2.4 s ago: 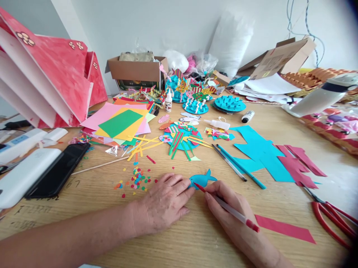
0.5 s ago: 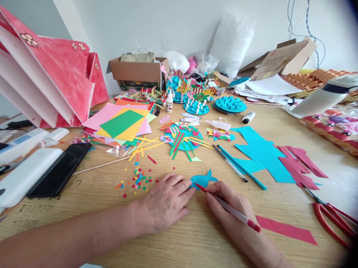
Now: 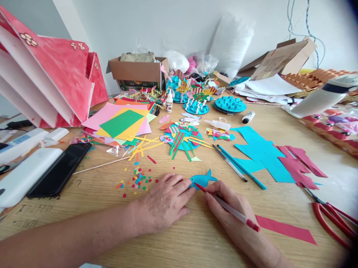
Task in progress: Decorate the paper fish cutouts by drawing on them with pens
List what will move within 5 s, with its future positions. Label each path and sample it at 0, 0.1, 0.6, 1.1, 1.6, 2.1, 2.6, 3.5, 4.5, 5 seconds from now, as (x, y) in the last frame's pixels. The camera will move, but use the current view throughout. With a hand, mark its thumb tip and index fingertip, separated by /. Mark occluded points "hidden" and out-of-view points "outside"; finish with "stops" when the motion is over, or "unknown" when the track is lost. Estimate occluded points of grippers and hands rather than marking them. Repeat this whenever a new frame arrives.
right hand: (207, 193)/(205, 196) (208, 192)/(205, 195) (211, 193)/(208, 195) (210, 190)/(208, 192) (210, 196)/(209, 198) (210, 196)/(208, 199) (210, 196)/(207, 199) (211, 196)/(210, 202) stops

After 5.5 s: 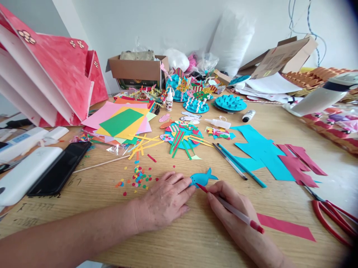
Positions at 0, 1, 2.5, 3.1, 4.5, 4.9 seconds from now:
red pen with clear barrel: (230, 208) (230, 208) (231, 208) (230, 207) (240, 211) (233, 211)

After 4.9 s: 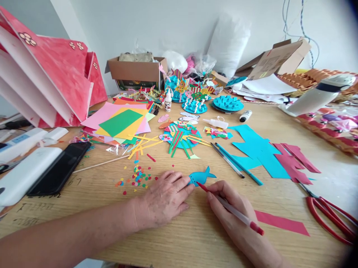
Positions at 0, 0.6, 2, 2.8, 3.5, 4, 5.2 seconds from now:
right hand: (209, 192)/(206, 193) (212, 193)/(211, 200) stops

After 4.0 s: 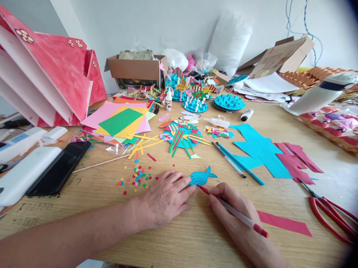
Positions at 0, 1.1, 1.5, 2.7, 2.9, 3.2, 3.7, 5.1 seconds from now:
red pen with clear barrel: (232, 210) (232, 209) (232, 209) (232, 210) (239, 209) (239, 200) (230, 206) (229, 205)
right hand: (211, 195)/(211, 202) (210, 193)/(210, 200) (210, 195)/(210, 201) (209, 194)/(210, 201) (213, 192)/(214, 198) (214, 190)/(216, 196) (209, 191)/(207, 194) (209, 191)/(208, 196)

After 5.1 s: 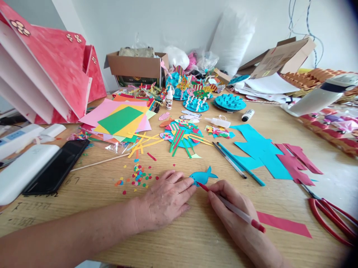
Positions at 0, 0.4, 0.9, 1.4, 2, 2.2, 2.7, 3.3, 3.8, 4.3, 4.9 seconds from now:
red pen with clear barrel: (230, 206) (230, 206) (230, 206) (229, 206) (237, 199) (232, 201) (227, 200) (227, 201) (228, 201) (237, 198) (255, 198)
right hand: (210, 192)/(209, 197) (209, 192)/(208, 196) (209, 192)/(208, 197) (209, 191)/(208, 196) (211, 187)/(211, 190) (209, 188)/(208, 190) (207, 188)/(205, 191) (207, 189)/(206, 194) (207, 188)/(206, 192) (212, 186)/(213, 190) (228, 181)/(227, 184)

